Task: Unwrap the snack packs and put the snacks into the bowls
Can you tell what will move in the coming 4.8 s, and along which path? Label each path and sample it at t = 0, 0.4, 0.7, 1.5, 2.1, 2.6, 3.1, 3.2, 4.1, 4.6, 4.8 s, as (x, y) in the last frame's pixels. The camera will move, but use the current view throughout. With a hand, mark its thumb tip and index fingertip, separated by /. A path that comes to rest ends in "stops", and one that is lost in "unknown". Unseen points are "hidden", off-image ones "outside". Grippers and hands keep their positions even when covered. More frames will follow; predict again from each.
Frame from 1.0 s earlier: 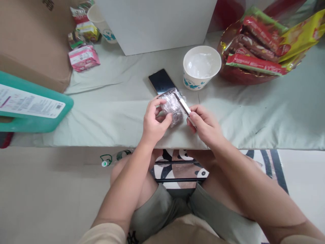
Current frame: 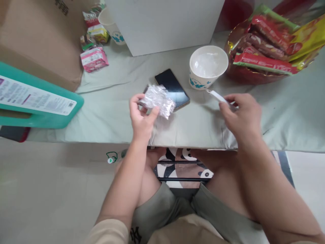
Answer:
white utility knife: (221, 99) (231, 97) (229, 98) (233, 103) stops
brown cocoa snack pack: (158, 101) (170, 115) (169, 115) (182, 120) (184, 116) (186, 115) (184, 118) stops
clear plastic wrap: (159, 101) (170, 114) (169, 114) (179, 119) (186, 114) (182, 116) (182, 129) (182, 131) (179, 133) (180, 127) (178, 128)
left hand: (159, 108)/(143, 97) (169, 117)/(160, 107) (166, 117)/(158, 106) (165, 116)/(164, 115) (151, 112)/(151, 112) (161, 114)/(161, 115) (163, 138)/(163, 143) (164, 140)/(164, 145) (153, 106)/(154, 109) (137, 96)/(138, 101) (134, 93)/(138, 101)
right hand: (219, 103)/(218, 101) (232, 101)/(233, 96) (231, 100)/(231, 97) (198, 116)/(191, 111) (222, 107)/(217, 106) (207, 112)/(206, 101) (199, 137)/(200, 141) (196, 140)/(199, 142) (180, 132)/(170, 128) (203, 110)/(207, 95) (211, 102)/(210, 88)

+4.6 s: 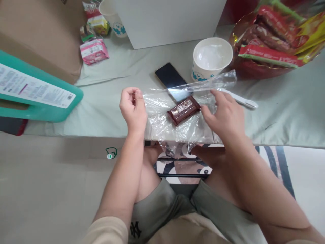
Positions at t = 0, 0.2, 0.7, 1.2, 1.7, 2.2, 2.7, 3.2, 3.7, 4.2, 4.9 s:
brown cocoa snack pack: (184, 110) (184, 110) (180, 114) (202, 91) (295, 25) (285, 29) stops
clear plastic wrap: (182, 121) (180, 122) (174, 121) (176, 116) (189, 119) (176, 115) (177, 113) (171, 118) (189, 123) (182, 124) (183, 127)
left hand: (139, 87)/(140, 93) (136, 85)/(139, 93) (164, 117)/(158, 120) (141, 100)/(140, 100) (149, 98)/(146, 103) (147, 98)/(144, 101) (171, 143)/(174, 127) (145, 133)/(146, 136) (145, 130)/(144, 133) (147, 117)/(145, 118) (135, 114)/(132, 111)
right hand: (205, 104)/(210, 89) (214, 96)/(213, 82) (183, 120)/(176, 106) (192, 105)/(190, 88) (272, 42)/(278, 21) (205, 104)/(198, 95) (183, 139)/(174, 121) (193, 140)/(180, 134) (229, 114)/(229, 117) (216, 112)/(216, 106) (182, 144)/(177, 144)

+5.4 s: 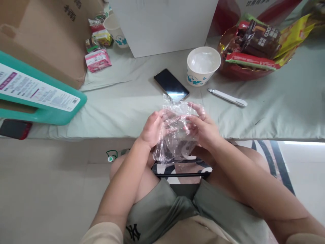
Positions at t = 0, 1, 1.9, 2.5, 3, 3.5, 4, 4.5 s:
clear plastic wrap: (176, 130) (167, 108) (176, 114) (178, 113) (174, 115) (174, 117) (173, 121) (174, 116)
left hand: (160, 111)/(174, 114) (165, 123)/(158, 119) (167, 108)/(167, 108) (161, 107)/(156, 102) (170, 114)/(170, 112) (154, 101)/(160, 111) (160, 110)/(154, 107) (172, 108)/(180, 106)
right hand: (186, 115)/(185, 107) (183, 121)/(181, 102) (187, 109)/(191, 96) (184, 108)/(188, 109) (179, 114)/(179, 115) (192, 97)/(187, 115) (181, 115)/(185, 115) (173, 112)/(181, 106)

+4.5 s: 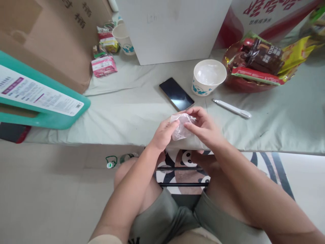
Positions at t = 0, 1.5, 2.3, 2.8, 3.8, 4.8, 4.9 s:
white paper cup with teal print: (209, 77) (209, 77) (209, 77) (209, 77) hidden outside outside
left hand: (180, 119)/(186, 116) (171, 100)/(172, 111) (193, 119)/(188, 130) (205, 91)/(200, 76) unknown
right hand: (182, 124)/(189, 116) (195, 75)/(199, 83) (241, 90)/(242, 76) (246, 82)/(250, 84) (286, 89)/(284, 94) (284, 89)/(282, 94) (283, 89)/(283, 94)

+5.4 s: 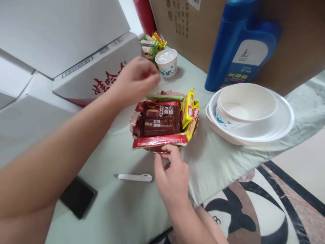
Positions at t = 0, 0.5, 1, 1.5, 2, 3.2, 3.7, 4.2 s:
brown cocoa snack pack: (160, 119) (174, 93) (176, 64) (176, 55) (179, 55) (77, 107) hidden hidden
red bowl of snacks: (164, 125) (174, 100) (176, 73) (174, 66) (175, 64) (173, 67) stops
left hand: (165, 83)/(165, 82) (170, 126)/(176, 105) (203, 88)/(193, 70) (201, 69)/(191, 58) (197, 86)/(200, 72) (70, 217)/(56, 240) outside outside
right hand: (160, 155)/(161, 150) (157, 160)/(164, 142) (165, 170)/(163, 160) (161, 179)/(163, 168) (157, 189)/(155, 176) (109, 227)/outside (106, 227)/(116, 232) outside

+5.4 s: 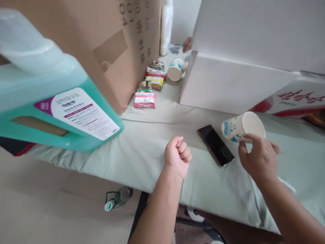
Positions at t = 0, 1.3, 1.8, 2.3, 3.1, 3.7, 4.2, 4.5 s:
clear plastic bowl: hidden hidden hidden (164, 40) (310, 140) (277, 143) stops
left hand: (182, 138)/(174, 148) (171, 134)/(165, 146) unknown
right hand: (241, 142)/(238, 138) (159, 87)/(155, 84) (160, 67)/(162, 66) (156, 50)/(150, 49) (303, 181)/(299, 176) (302, 172)/(317, 159) (155, 112)/(152, 105) (148, 111)/(148, 101)

